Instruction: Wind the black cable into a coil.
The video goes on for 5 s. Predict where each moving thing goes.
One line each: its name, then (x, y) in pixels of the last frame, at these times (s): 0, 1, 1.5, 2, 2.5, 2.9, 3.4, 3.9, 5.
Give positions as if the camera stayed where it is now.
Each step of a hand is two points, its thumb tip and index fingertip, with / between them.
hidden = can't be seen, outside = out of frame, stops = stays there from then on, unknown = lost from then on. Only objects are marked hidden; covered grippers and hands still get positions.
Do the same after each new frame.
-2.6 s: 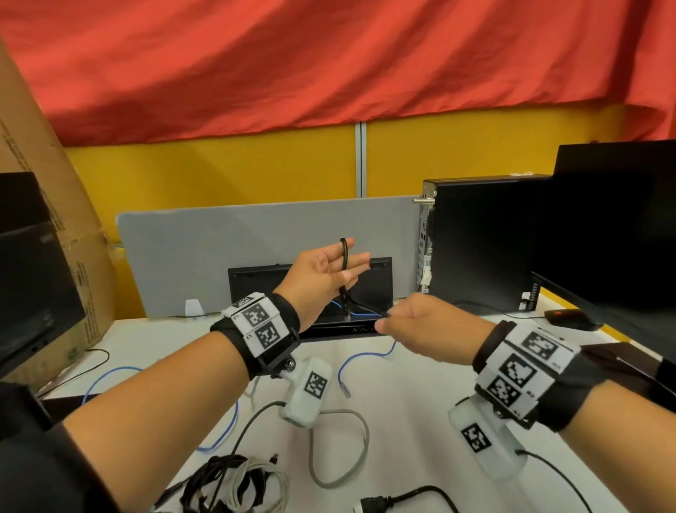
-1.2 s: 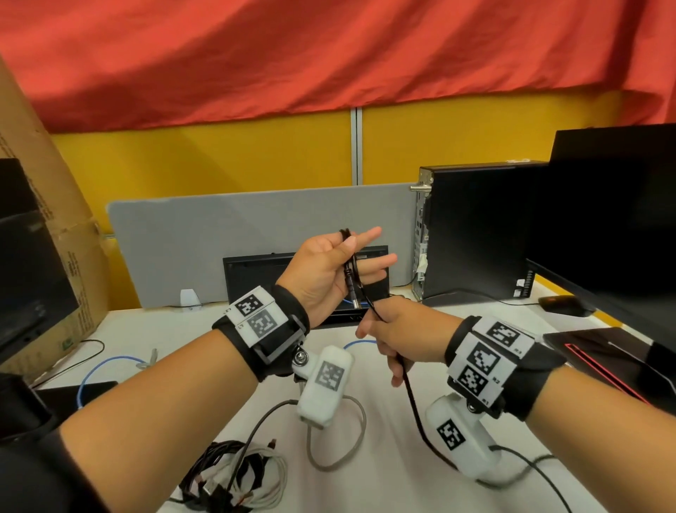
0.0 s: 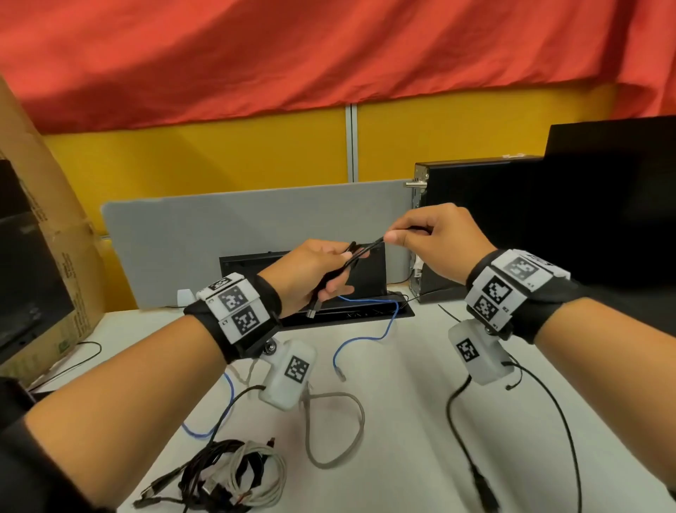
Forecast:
black cable: (354, 259) (335, 263) (354, 277) (361, 272) (357, 286) (353, 297) (366, 291) (357, 282) (354, 282)
left hand: (347, 256)/(369, 260) (346, 245)/(353, 239) (358, 254)/(380, 274) (349, 235)/(356, 278) (342, 233)/(346, 270) (345, 253)/(351, 271) (353, 241)/(353, 275) (349, 248)/(344, 273) (337, 244)/(340, 267)
right hand: (384, 233)/(383, 234) (354, 303)/(367, 322) (374, 256)/(369, 254) (361, 285)/(349, 228) (366, 265)/(358, 268) (345, 289)/(347, 271) (361, 246)/(351, 267) (357, 256)/(363, 269) (387, 255)/(378, 254)

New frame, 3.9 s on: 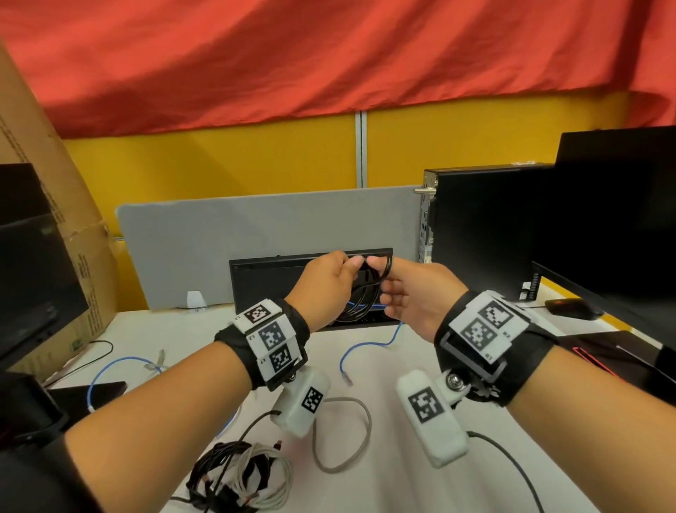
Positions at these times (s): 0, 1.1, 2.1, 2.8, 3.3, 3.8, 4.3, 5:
black cable: (365, 288) (362, 287) (367, 287) (354, 286) (345, 294) (367, 276) (365, 285) (336, 291)
left hand: (358, 254)/(353, 278) (346, 249)/(349, 272) (352, 251)/(370, 278) (335, 259)/(335, 284) (331, 280)/(328, 291) (351, 274)/(358, 275) (351, 286)/(360, 289) (315, 296)/(327, 297)
right hand: (366, 261)/(372, 275) (396, 261)/(387, 260) (382, 275)/(364, 267) (379, 291)/(383, 300) (395, 291)/(387, 288) (391, 283)/(384, 277) (379, 284)/(377, 277) (354, 287)/(343, 277)

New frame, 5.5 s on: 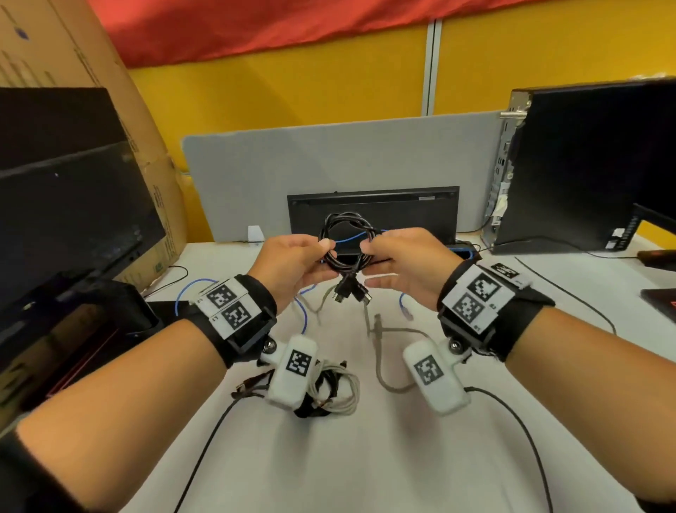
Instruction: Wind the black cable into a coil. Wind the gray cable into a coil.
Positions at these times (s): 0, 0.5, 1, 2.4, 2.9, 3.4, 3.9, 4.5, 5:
black cable: (348, 244) (339, 325) (347, 389) (354, 343) stops
gray network cable: (382, 344) (382, 344) (368, 352) (520, 113) (514, 104) (486, 157) (480, 116) (487, 102) (470, 126)
left hand: (326, 243)/(334, 249) (326, 316)/(321, 321) (342, 363)/(330, 366) (447, 159)/(437, 181) (362, 133)/(353, 153) (347, 114)/(334, 142) (462, 125)/(439, 155) (400, 141)/(382, 165) (372, 156)/(374, 178)
right hand: (358, 248)/(357, 249) (352, 343)/(357, 326) (379, 327)/(396, 322) (540, 102)/(546, 122) (645, 95)/(638, 118) (615, 165)/(607, 181) (448, 143)/(447, 128) (538, 107)/(536, 132) (542, 132)/(540, 157)

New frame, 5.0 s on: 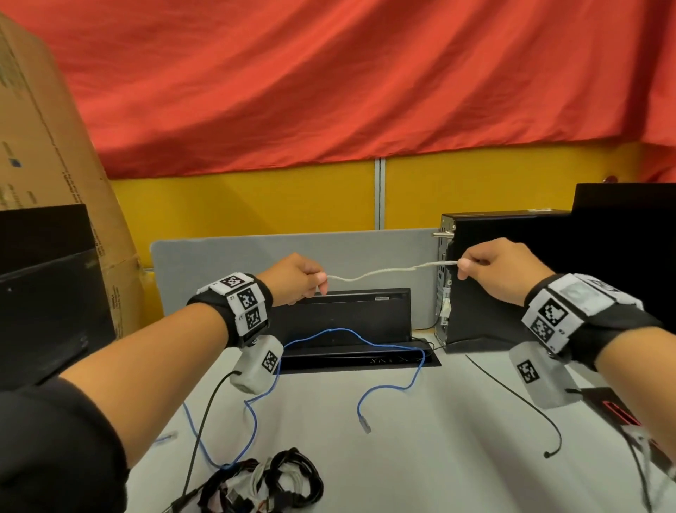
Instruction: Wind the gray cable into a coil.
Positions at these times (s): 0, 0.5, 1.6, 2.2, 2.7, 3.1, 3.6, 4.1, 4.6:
gray network cable: (391, 270) (378, 298) (386, 292) (355, 293) (368, 312) (379, 298) (360, 307) (387, 347) (357, 320)
left hand: (323, 273)/(325, 293) (347, 244)/(362, 237) (390, 275)/(412, 286) (352, 257)/(365, 258) (366, 295)/(380, 322) (386, 295)/(402, 315) (356, 270)/(372, 273) (378, 302)/(378, 334) (358, 310)/(375, 339)
right hand: (459, 259)/(460, 279) (409, 342)/(418, 360) (404, 265)/(407, 285) (370, 323)/(393, 338) (377, 305)/(393, 306) (394, 277)/(391, 290) (384, 356)/(375, 362) (385, 333)/(380, 354) (384, 283)/(375, 285)

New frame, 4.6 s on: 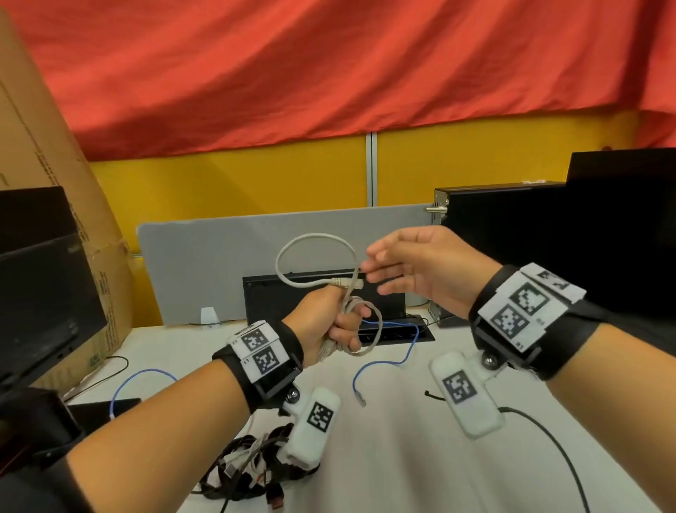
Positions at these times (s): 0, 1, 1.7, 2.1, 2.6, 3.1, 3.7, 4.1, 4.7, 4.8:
gray network cable: (349, 296) (369, 308) (378, 341) (379, 344) (375, 343) (380, 332) (390, 341) (368, 324) (386, 330) (390, 328)
left hand: (350, 286)/(368, 315) (369, 269)/(363, 301) (385, 298)/(382, 323) (382, 295)/(374, 324) (381, 290)/(372, 322) (383, 283)/(386, 328) (374, 311)/(373, 340) (349, 298)/(351, 316) (373, 294)/(374, 314) (376, 292)/(376, 312)
right hand: (374, 257)/(366, 259) (367, 288)/(355, 250) (389, 316)/(385, 325) (387, 316)/(379, 325) (373, 336)/(376, 328) (390, 299)/(379, 310) (444, 270)/(415, 305) (440, 278)/(431, 276) (393, 305)/(389, 294) (387, 304)/(383, 299)

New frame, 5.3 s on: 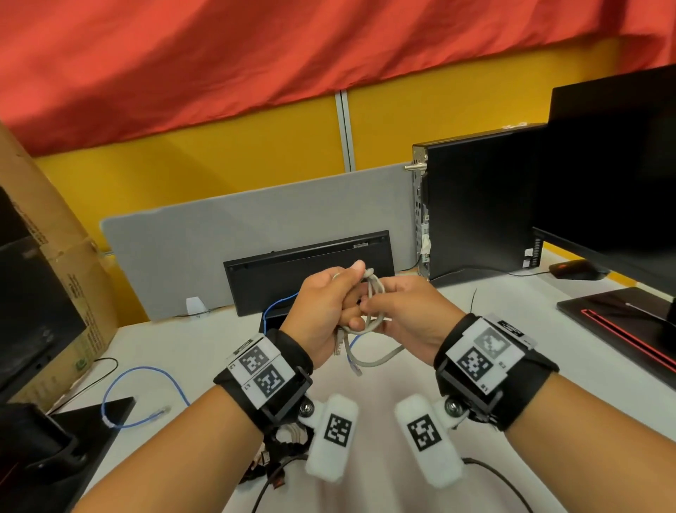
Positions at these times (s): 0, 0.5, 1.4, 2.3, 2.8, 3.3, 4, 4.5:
gray network cable: (368, 315) (371, 316) (354, 311) (373, 300) (373, 303) (370, 295) (368, 300) (353, 307)
left hand: (360, 264)/(360, 285) (373, 276)/(364, 301) (342, 276)/(336, 302) (347, 269)/(363, 286) (358, 277)/(365, 298) (359, 290)/(364, 298) (354, 293)/(356, 296) (343, 298)/(340, 299)
right hand: (364, 311)/(350, 303) (363, 311)/(366, 315) (369, 299)/(361, 305) (377, 312)/(369, 316) (380, 301)/(367, 317) (381, 298)/(366, 303) (389, 316)/(389, 316) (398, 325)/(388, 338)

